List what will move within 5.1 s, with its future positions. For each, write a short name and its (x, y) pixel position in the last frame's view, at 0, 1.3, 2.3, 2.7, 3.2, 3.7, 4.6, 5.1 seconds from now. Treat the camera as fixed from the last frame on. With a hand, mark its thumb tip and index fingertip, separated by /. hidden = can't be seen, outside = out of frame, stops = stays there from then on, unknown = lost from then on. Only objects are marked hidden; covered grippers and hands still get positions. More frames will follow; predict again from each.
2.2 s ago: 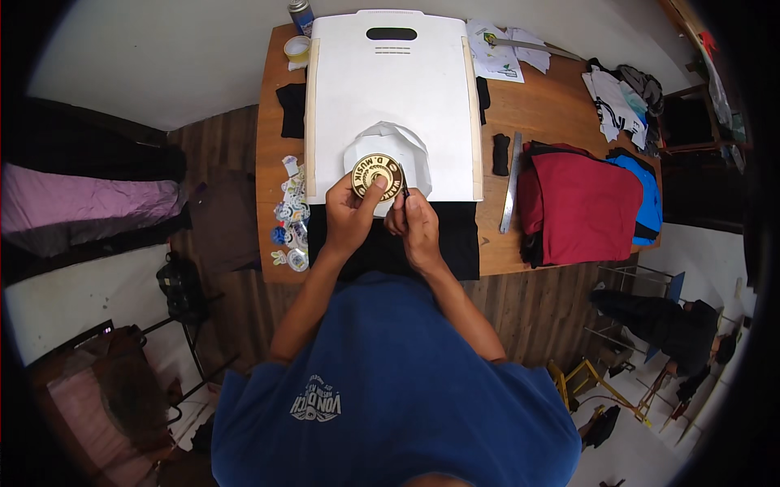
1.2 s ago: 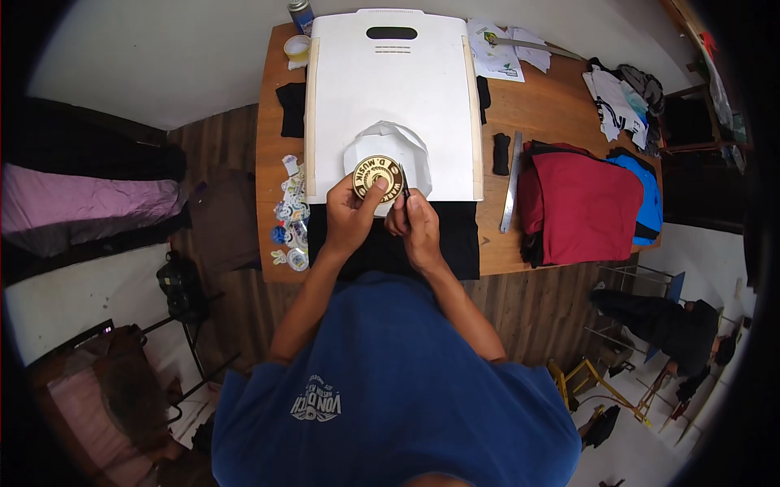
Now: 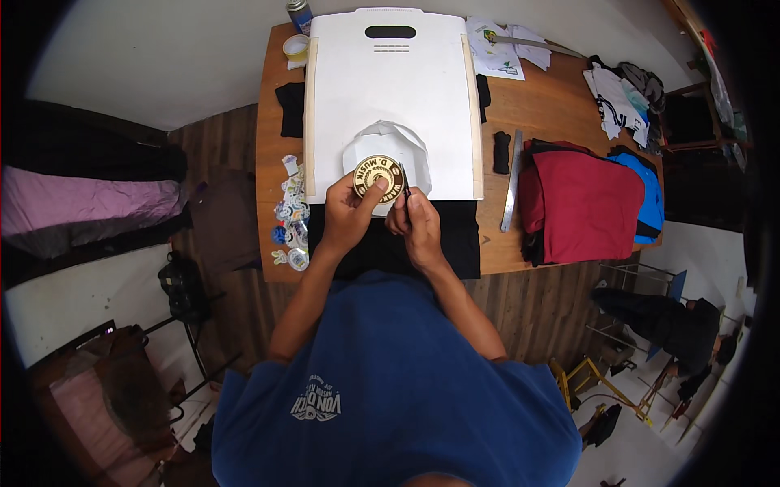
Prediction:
blue-handled thread snips: (406, 194) (407, 193) (406, 192) (408, 192) (406, 192) (409, 191) (438, 175) (433, 197)
right hand: (411, 191)/(393, 202) (412, 193)/(390, 203) (411, 192)/(390, 200) (413, 191)/(391, 200) (410, 191)/(390, 199) (414, 190)/(394, 200) (412, 172)/(420, 179) (409, 194)/(420, 199)

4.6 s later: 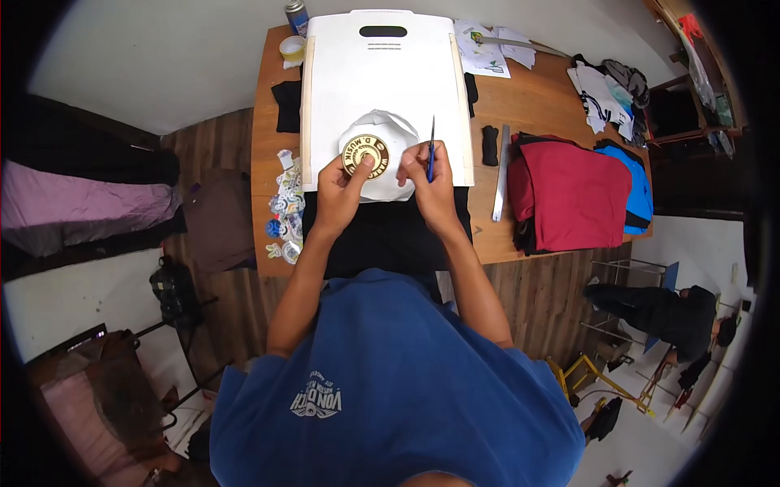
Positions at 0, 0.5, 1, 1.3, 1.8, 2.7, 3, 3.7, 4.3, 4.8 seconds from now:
round cream and brown logo patch: (366, 157) (375, 171) (384, 164) (388, 165) (391, 161) hidden hidden (396, 162) stops
blue-handled thread snips: (431, 152) (427, 173) (412, 183) (419, 177) stops
left hand: (367, 156)/(371, 152) (375, 167)/(381, 163) (383, 160)/(387, 156) (388, 161)/(391, 157) (392, 157)/(394, 152) unknown
right hand: (407, 149)/(415, 157) (405, 169)/(415, 175) (418, 181)/(397, 195) (424, 177)/(404, 190) (427, 169)/(410, 188) stops

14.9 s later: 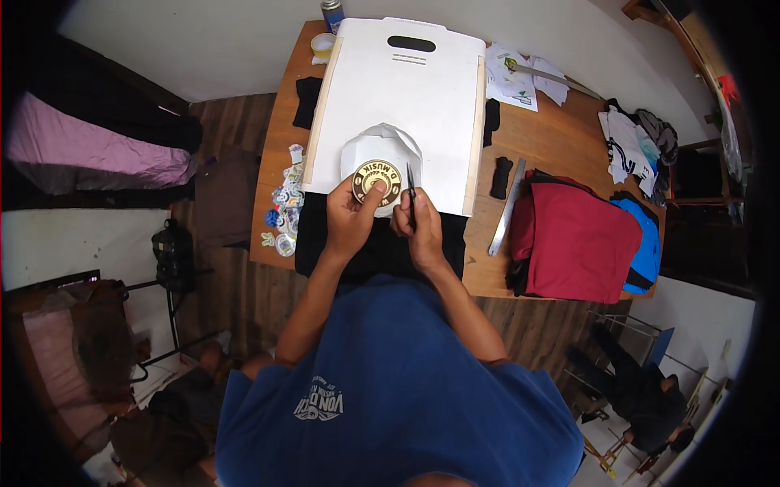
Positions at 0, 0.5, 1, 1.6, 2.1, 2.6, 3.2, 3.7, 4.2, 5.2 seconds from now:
blue-handled thread snips: (412, 192) (406, 187) (397, 206) (396, 200) (392, 198) (391, 195) stops
left hand: (383, 183)/(385, 178) (372, 179)/(378, 176) stops
right hand: (421, 191)/(401, 205) (395, 186)/(388, 189) (405, 208)/(382, 213) (404, 203)/(384, 213) (400, 200)/(380, 211) stops

